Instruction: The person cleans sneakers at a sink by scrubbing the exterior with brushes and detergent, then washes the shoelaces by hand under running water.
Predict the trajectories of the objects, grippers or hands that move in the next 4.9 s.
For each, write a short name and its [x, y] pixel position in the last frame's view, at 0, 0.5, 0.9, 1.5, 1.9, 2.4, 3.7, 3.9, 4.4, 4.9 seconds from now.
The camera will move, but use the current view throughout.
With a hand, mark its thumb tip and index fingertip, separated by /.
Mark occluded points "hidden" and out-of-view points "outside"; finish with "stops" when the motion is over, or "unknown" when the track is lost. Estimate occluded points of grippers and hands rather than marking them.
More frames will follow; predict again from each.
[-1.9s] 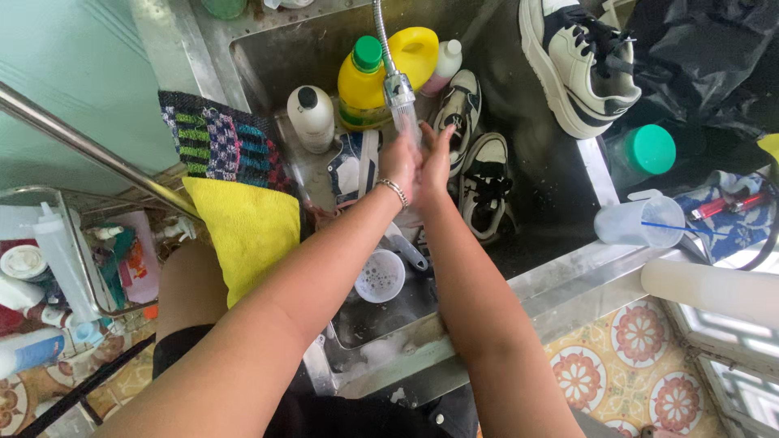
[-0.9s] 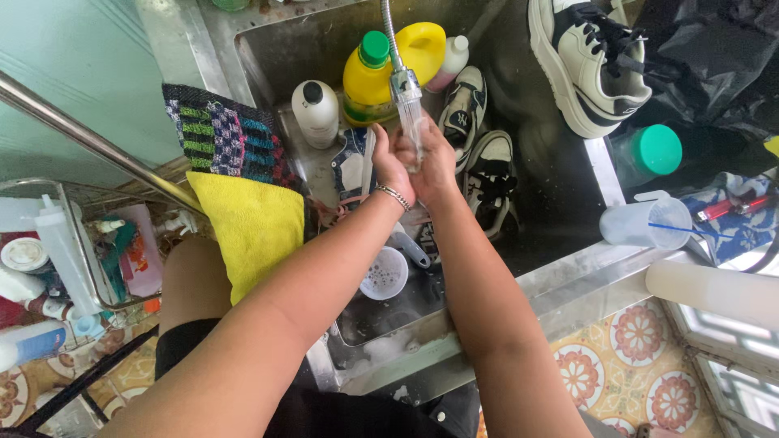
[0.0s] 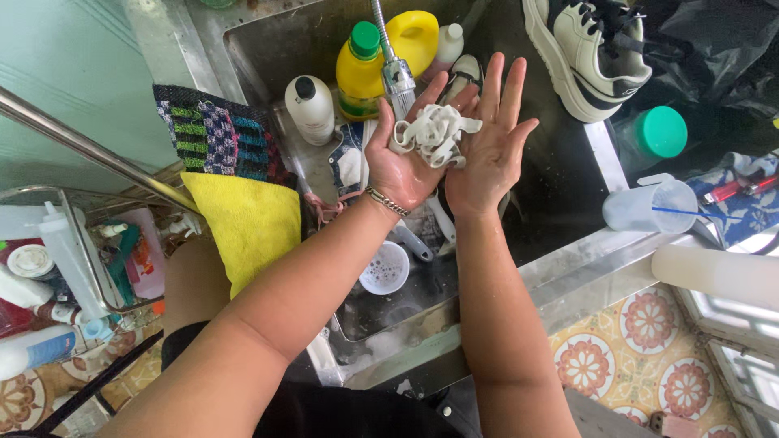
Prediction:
bunch of off-white shoelaces: [435, 134] [379, 102] [244, 25] [360, 137] [302, 109] [308, 104] [310, 96] [311, 98] [311, 95] [296, 89]
left hand: [380, 96]/[443, 75] [377, 69]/[377, 61] outside [341, 99]/[348, 114] [274, 91]/[294, 100] [278, 82]/[295, 94] [286, 69]/[295, 82] [288, 72]/[296, 82] [293, 71]/[300, 77] [276, 67]/[286, 77]
right hand: [542, 123]/[520, 67] [545, 121]/[509, 63] [434, 116]/[431, 96] outside outside outside outside outside outside outside

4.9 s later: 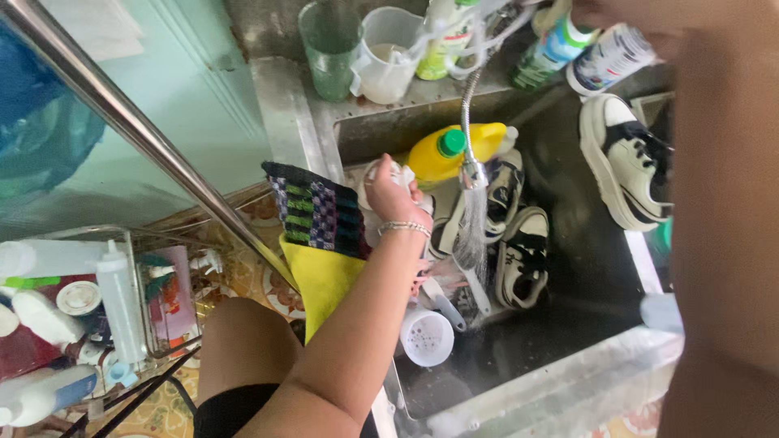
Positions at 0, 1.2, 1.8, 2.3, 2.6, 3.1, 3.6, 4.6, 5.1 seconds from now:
bunch of off-white shoelaces: [399, 176] [389, 170] [388, 165] [385, 166] [391, 169] [412, 179] [417, 124] [404, 195] [405, 179]
thin white shoelaces: [469, 36] [461, 244] [451, 253] [541, 161] [471, 267] [455, 264] stops
white and green detergent bottle: [444, 39] [444, 39] [444, 39] [444, 39] [444, 39] [444, 39] [444, 39] [445, 24] [481, 123]
left hand: [385, 156]/[392, 165] [384, 145]/[382, 150] [385, 142]/[380, 148] [383, 142]/[379, 148] [386, 142]/[386, 150] [390, 157]/[403, 144] [388, 91]/[417, 81] [380, 163]/[391, 181] [376, 159]/[398, 154]
right hand: [512, 24]/[524, 4] [482, 262]/[492, 243] [409, 65]/[418, 66] [646, 106]/[652, 121] [509, 255]/[515, 248] [492, 227]/[480, 218] [503, 232]/[494, 217] [430, 13]/outside [477, 137]/[512, 95]

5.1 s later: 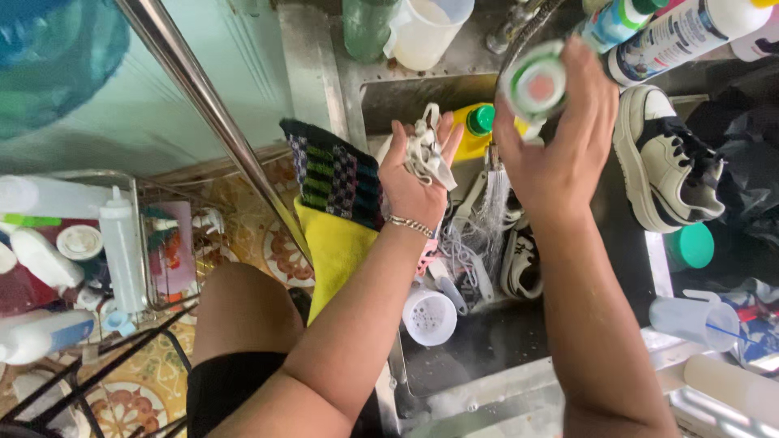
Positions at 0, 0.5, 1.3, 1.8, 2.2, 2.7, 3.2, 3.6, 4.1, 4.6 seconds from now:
bunch of off-white shoelaces: [425, 148] [437, 143] [443, 145] [427, 162] [430, 153] [424, 168] [468, 241] [465, 222] [462, 197] outside
white and green detergent bottle: [536, 88] [549, 148] [548, 154] [505, 44] [471, 36] [489, 36] stops
left hand: [397, 122]/[420, 121] [423, 124]/[447, 113] [430, 122]/[456, 115] [397, 122]/[431, 152] [424, 128]/[434, 121] [378, 124]/[418, 161] [464, 178]/[514, 182] [451, 177]/[509, 181] [411, 155]/[452, 143] [421, 153]/[437, 151]
right hand: [519, 107]/[575, 58] [504, 173]/[508, 134] [503, 170]/[504, 140] [493, 26]/[542, 4] [484, 1]/outside [518, 137]/[519, 108] [472, 228]/[497, 184] [462, 228]/[477, 187] [468, 203]/[463, 184] [424, 11]/outside

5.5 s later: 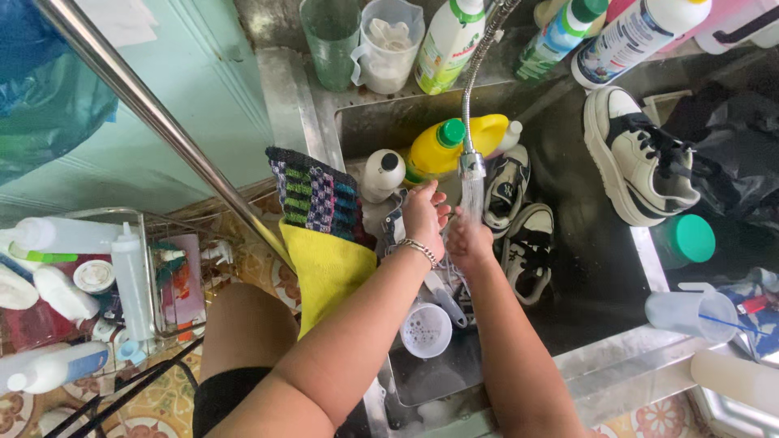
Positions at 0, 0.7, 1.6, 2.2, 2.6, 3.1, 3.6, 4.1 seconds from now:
left hand: [434, 185]/[434, 187] [473, 206]/[466, 220] [444, 197]/[449, 196] [433, 194]/[432, 185] [454, 221]/[464, 222] [419, 331]/[411, 332] [381, 380]/[372, 376] [340, 403]/[345, 383]
right hand: [462, 208]/[463, 227] [480, 213]/[455, 210] [447, 223]/[459, 214] [463, 230]/[469, 215] [456, 220]/[458, 206] [475, 336]/[477, 304] [380, 381]/[375, 370] [386, 423]/[388, 396]

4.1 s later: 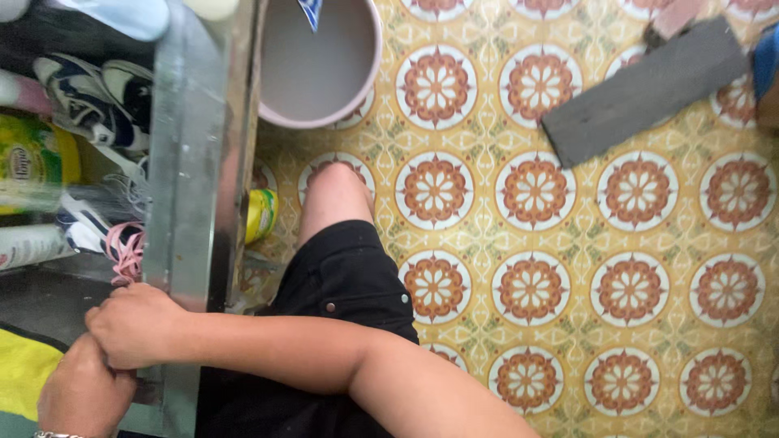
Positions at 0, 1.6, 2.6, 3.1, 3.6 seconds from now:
black and white sneaker: [129, 88] [129, 88] [190, 47] [88, 156] [48, 180]
left hand: [121, 353]/[109, 343] [92, 75]/[128, 77] outside unknown
right hand: [113, 350]/[112, 331] [78, 119]/[76, 141] [231, 106]/[237, 91] [144, 139]/[135, 125] [116, 138]/[126, 136]

